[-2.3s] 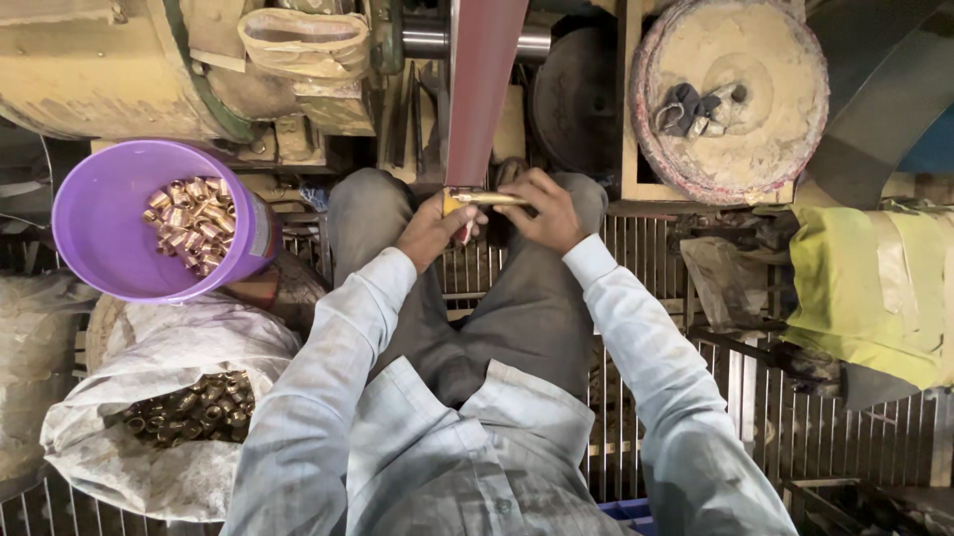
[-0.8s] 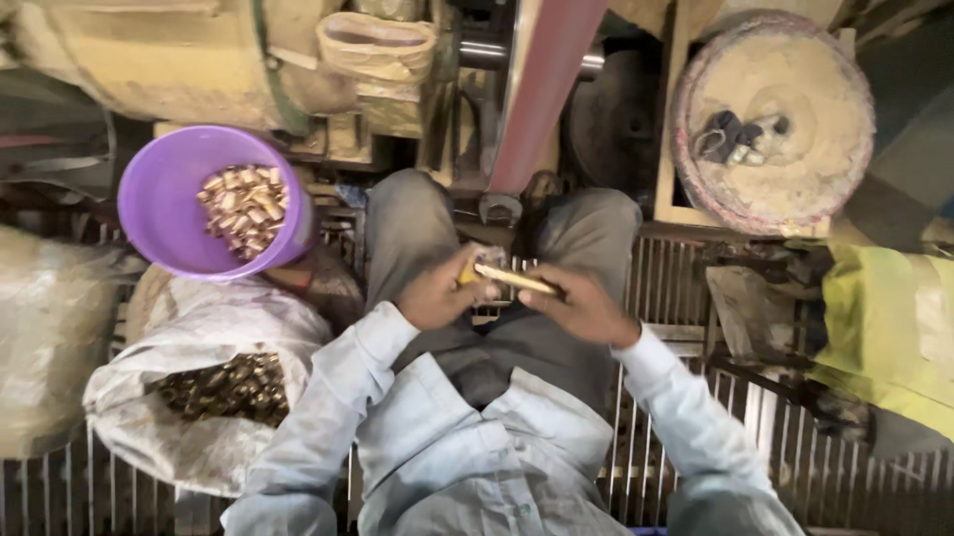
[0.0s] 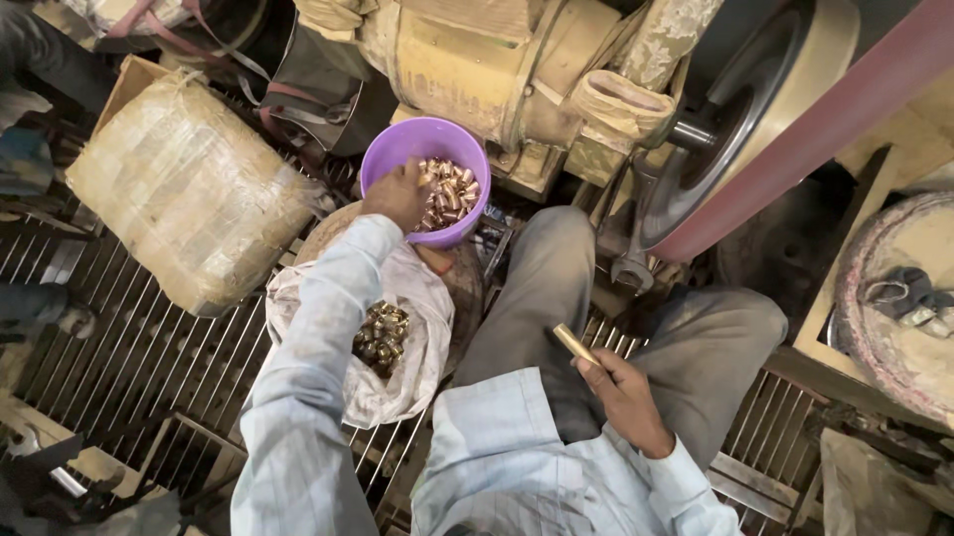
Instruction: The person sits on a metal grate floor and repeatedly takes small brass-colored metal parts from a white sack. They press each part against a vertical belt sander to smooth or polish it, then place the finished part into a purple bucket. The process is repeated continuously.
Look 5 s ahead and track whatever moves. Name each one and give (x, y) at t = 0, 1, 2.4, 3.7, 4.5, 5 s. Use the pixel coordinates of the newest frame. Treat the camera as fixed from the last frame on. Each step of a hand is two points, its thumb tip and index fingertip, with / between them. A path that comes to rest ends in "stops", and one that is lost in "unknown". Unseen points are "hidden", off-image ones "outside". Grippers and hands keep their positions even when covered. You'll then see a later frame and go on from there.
brass holding rod: (578, 348) (573, 359) (586, 357) (641, 380) (639, 372) (631, 374)
yellow and red support tool: hidden hidden (487, 320) (572, 338) (616, 338) (613, 343)
small brass sleeve: hidden hidden (514, 311) (613, 362) (624, 360) (615, 362)
left hand: (433, 183)/(415, 159) (378, 295)/(369, 292) (511, 329)/(512, 307) (585, 349)/(602, 324) (621, 333)/(623, 341) (618, 332)/(616, 339)
right hand: (584, 363)/(579, 373) (569, 377)/(568, 376) (582, 369)/(585, 340) (634, 390)/(646, 367) (628, 378)/(638, 362) (627, 369)/(611, 371)

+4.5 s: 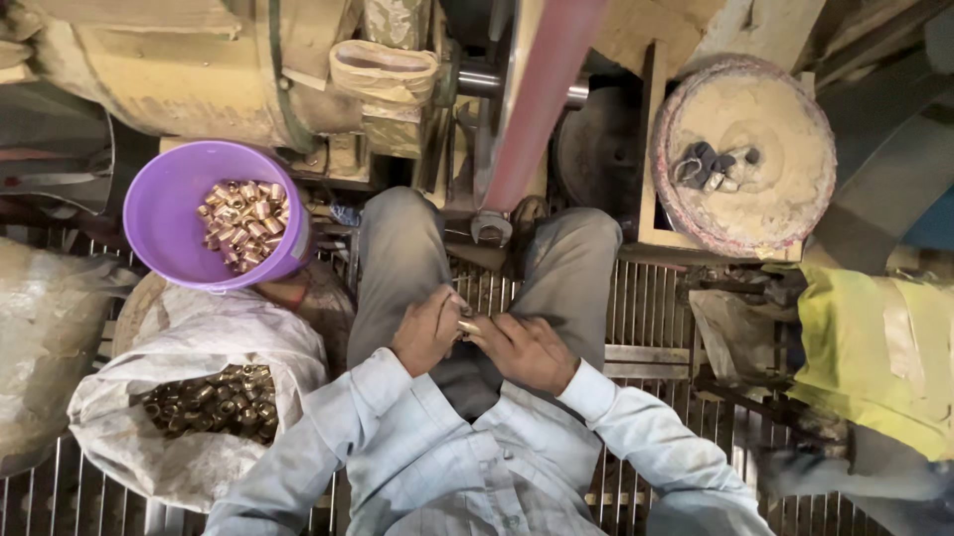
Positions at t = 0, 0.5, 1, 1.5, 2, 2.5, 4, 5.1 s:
brass holding rod: (481, 332) (481, 333) (522, 322) (528, 321) (531, 287) (533, 223) (530, 224) (518, 224)
yellow and red support tool: (452, 308) (452, 313) (446, 310) (466, 311) (482, 285) (493, 228) (491, 231) (486, 233)
small brass sleeve: (465, 326) (462, 330) (487, 307) (491, 309) (493, 279) (499, 220) stops
left hand: (453, 302)/(460, 307) (451, 301)/(455, 307) (428, 290)/(442, 289) (455, 309)/(471, 288) (487, 292)/(497, 278) (501, 227)/(511, 229) (498, 228)/(506, 224) (494, 230)/(501, 226)
right hand: (474, 342)/(476, 324) (474, 331)/(464, 337) (511, 332)/(515, 311) (518, 335)/(517, 311) (522, 296)/(523, 276) (523, 233)/(525, 214) (520, 229)/(521, 213) (520, 220)/(520, 232)

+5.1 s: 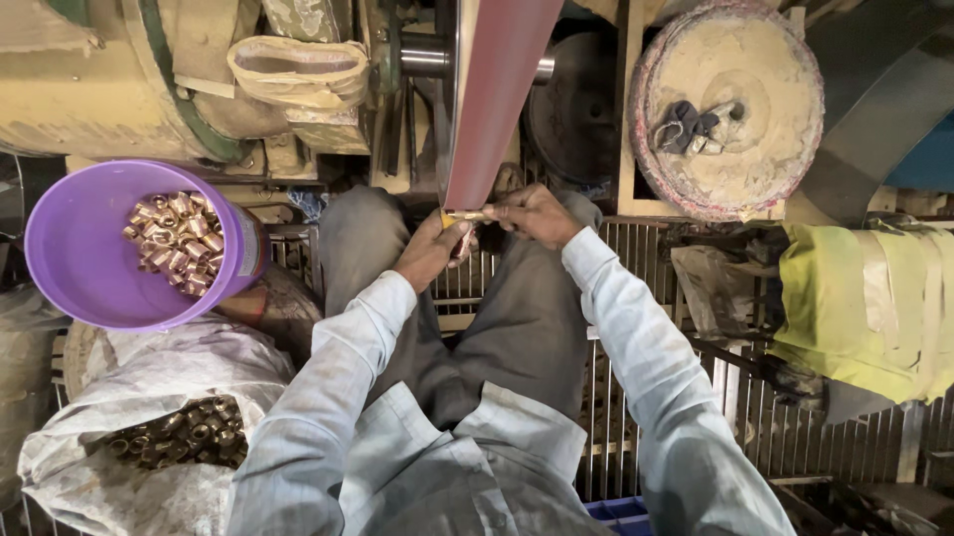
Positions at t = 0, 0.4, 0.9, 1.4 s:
right hand: (492, 211)/(494, 223) (491, 201)/(491, 228) (494, 231)/(494, 208) (492, 224)/(494, 205)

